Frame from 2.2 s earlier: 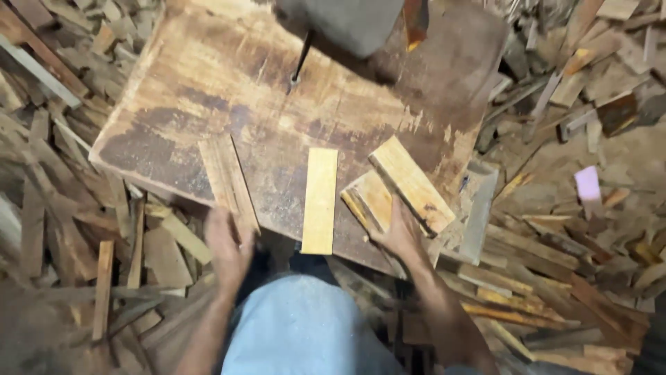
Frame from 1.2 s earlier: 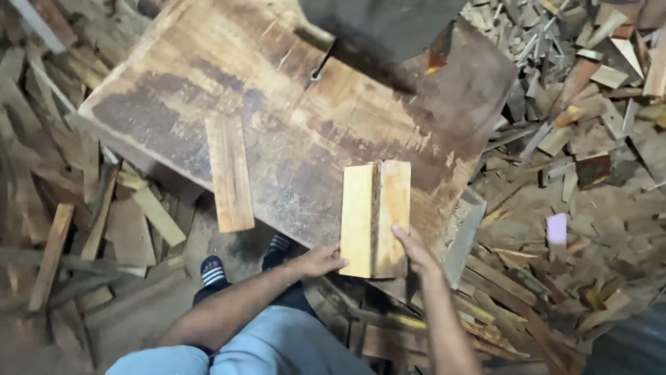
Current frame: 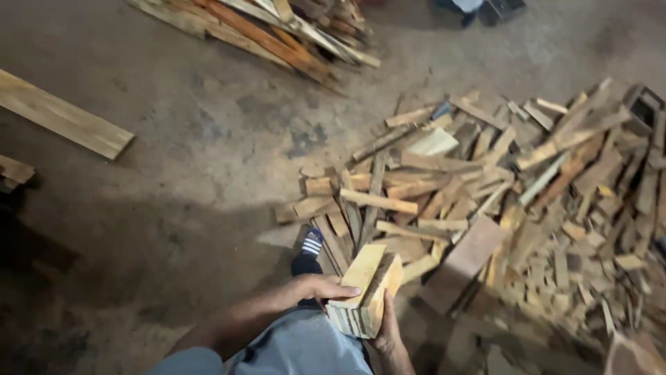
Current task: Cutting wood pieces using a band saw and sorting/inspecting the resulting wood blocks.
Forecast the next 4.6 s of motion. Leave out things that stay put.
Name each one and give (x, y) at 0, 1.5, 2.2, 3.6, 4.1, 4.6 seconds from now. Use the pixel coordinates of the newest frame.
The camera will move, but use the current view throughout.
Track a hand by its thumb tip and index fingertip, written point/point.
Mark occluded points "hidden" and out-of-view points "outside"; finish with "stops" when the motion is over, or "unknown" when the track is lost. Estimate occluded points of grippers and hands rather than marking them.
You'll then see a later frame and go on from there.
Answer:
long yellowish plank with dark patch: hidden (242, 9) (242, 9) outside outside outside
left hand: (359, 290)/(356, 301) (265, 160)/(267, 157) (253, 113)/(251, 107) (185, 28)/(192, 36) (169, 27)/(169, 35) (169, 47)/(168, 48)
right hand: (388, 292)/(359, 290) (355, 208)/(354, 204) (337, 114)/(337, 112) (259, 8)/outside outside/(286, 4) unknown

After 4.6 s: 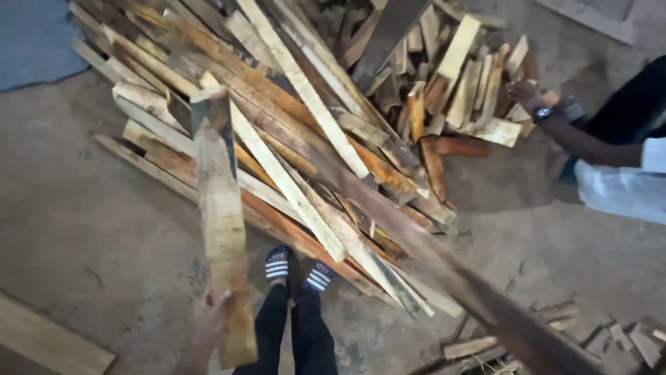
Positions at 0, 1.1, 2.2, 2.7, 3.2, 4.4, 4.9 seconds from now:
long yellowish plank with dark patch: (225, 229) (203, 268) hidden hidden (228, 268) outside outside
long reddish-brown plank: hidden (216, 193) hidden hidden (223, 187) (294, 344) outside
long mauve rough-edged plank: (297, 141) (297, 141) (297, 141) (297, 141) (350, 125) (343, 305) (299, 360)
left hand: (229, 287)/(229, 280) (238, 315)/(237, 303) unknown

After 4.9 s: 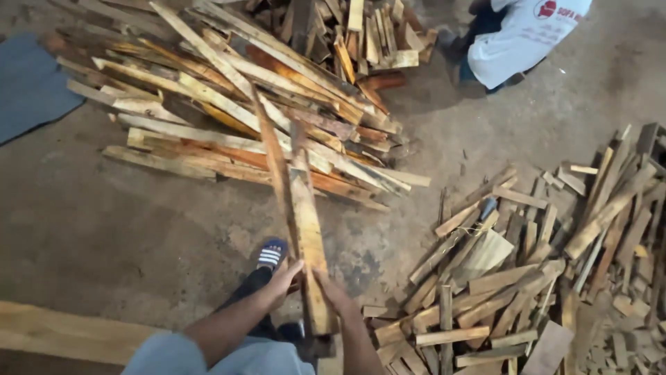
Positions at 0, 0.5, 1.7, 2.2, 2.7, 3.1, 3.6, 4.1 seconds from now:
long yellowish plank with dark patch: (310, 248) (319, 270) (387, 287) outside outside outside outside outside
long reddish-brown plank: (278, 177) (316, 184) (462, 243) (478, 334) outside outside outside outside
long mauve rough-edged plank: (300, 161) (342, 183) (448, 254) (480, 333) outside outside outside outside
left hand: (302, 261)/(298, 256) (319, 251)/(327, 256) (414, 218)/(446, 254) (406, 362)/outside outside outside outside outside
right hand: (314, 274)/(307, 281) (303, 327)/(346, 327) (304, 372)/outside outside unknown

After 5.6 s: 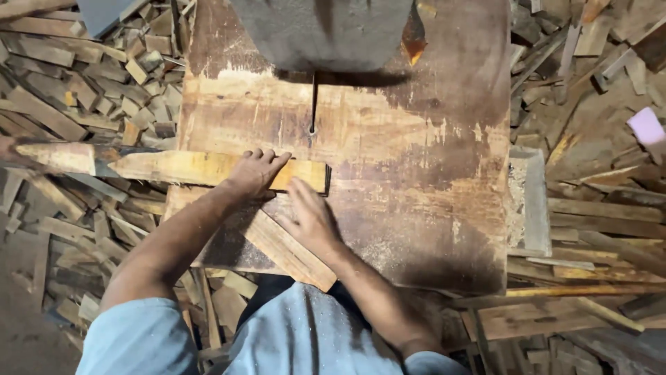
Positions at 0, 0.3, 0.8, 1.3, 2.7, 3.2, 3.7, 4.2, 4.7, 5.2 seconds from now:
short pinkish-brown wood slat: (290, 250) (290, 250) (290, 250) (290, 250) (290, 250) (290, 250) (290, 250) (290, 250) (296, 254) (350, 247)
long yellowish plank with dark patch: (193, 167) (195, 168) (185, 173) (179, 168) (175, 119) (178, 111) (180, 102) (176, 93) (223, 179) (249, 188)
long mauve rough-edged plank: (10, 149) (9, 143) hidden hidden hidden hidden hidden hidden (36, 161) (71, 186)
left hand: (273, 197)/(289, 152) (274, 198)/(289, 156) (229, 199)/(232, 153) (228, 194)/(232, 150) (227, 147)/(229, 105) (225, 138)/(230, 97) (226, 133)/(230, 90) (229, 129)/(229, 83) (274, 206)/(280, 165) (294, 212)/(298, 166)
right hand: (286, 213)/(294, 181) (268, 205)/(283, 167) (277, 194)/(279, 161) (270, 195)/(276, 164) (261, 146)/(266, 111) (263, 142)/(267, 103) (263, 135)/(270, 99) (264, 125)/(267, 87) (300, 234)/(301, 199) (344, 267)/(341, 235)

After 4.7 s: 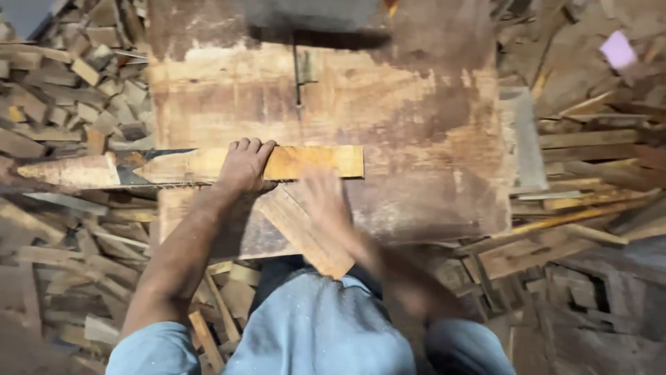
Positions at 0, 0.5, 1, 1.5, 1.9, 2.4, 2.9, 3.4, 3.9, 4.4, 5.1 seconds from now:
short pinkish-brown wood slat: (305, 231) (357, 215) (326, 164) (328, 161) (330, 162) (348, 153) (347, 139) (347, 117) (348, 107) (347, 99) (345, 89)
long yellowish plank with dark patch: (216, 166) (246, 171) (247, 174) (249, 170) (249, 173) (248, 162) (233, 158) (232, 138) (233, 130) (233, 123) (231, 116)
long reddish-brown plank: hidden hidden hidden hidden hidden hidden (98, 189) (111, 171) hidden hidden hidden
long mauve rough-edged plank: (10, 174) (56, 194) (72, 194) (101, 189) (90, 195) (34, 180) (47, 184) (58, 166) hidden hidden hidden
left hand: (274, 186)/(273, 142) (296, 189)/(292, 141) (288, 206)/(280, 148) (288, 191)/(283, 143) (285, 189)/(280, 144) (296, 179)/(290, 146) (252, 177)/(231, 135) (254, 161)/(235, 118) (256, 152)/(237, 110) (256, 146)/(237, 101) (256, 136)/(234, 91)
right hand: (306, 210)/(302, 174) (356, 235)/(347, 204) (335, 172)/(312, 150) (332, 176)/(321, 138) (333, 175)/(319, 138) (316, 184)/(314, 138) (318, 164)/(316, 120) (322, 147)/(319, 99) (327, 138)/(322, 87) (326, 133)/(320, 82) (326, 124)/(316, 70)

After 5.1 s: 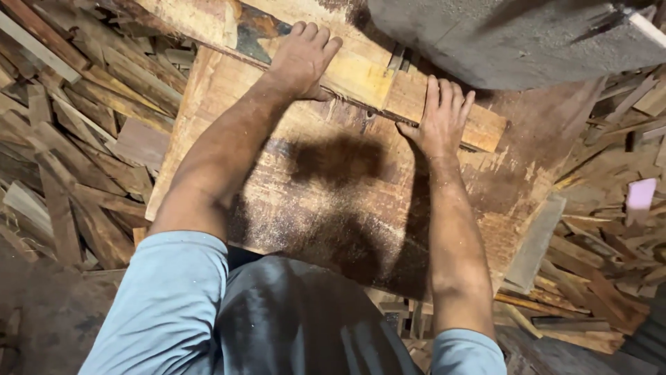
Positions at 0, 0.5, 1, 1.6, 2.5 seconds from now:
short pinkish-brown wood slat: (444, 111) (442, 105) (443, 96) (459, 72) (436, 223)
long yellowish plank with dark patch: (312, 59) (311, 54) (315, 39) (238, 72) (239, 159)
long mauve rough-edged plank: hidden hidden hidden outside (32, 72)
left hand: (327, 99)/(336, 37) (326, 91)/(334, 32) (332, 75)/(332, 14) (289, 130)/(301, 69) (283, 213)/(303, 161)
right hand: (399, 128)/(434, 75) (399, 119)/(434, 71) (400, 107)/(437, 64) (423, 73)/(463, 23) (466, 114)/(499, 81)

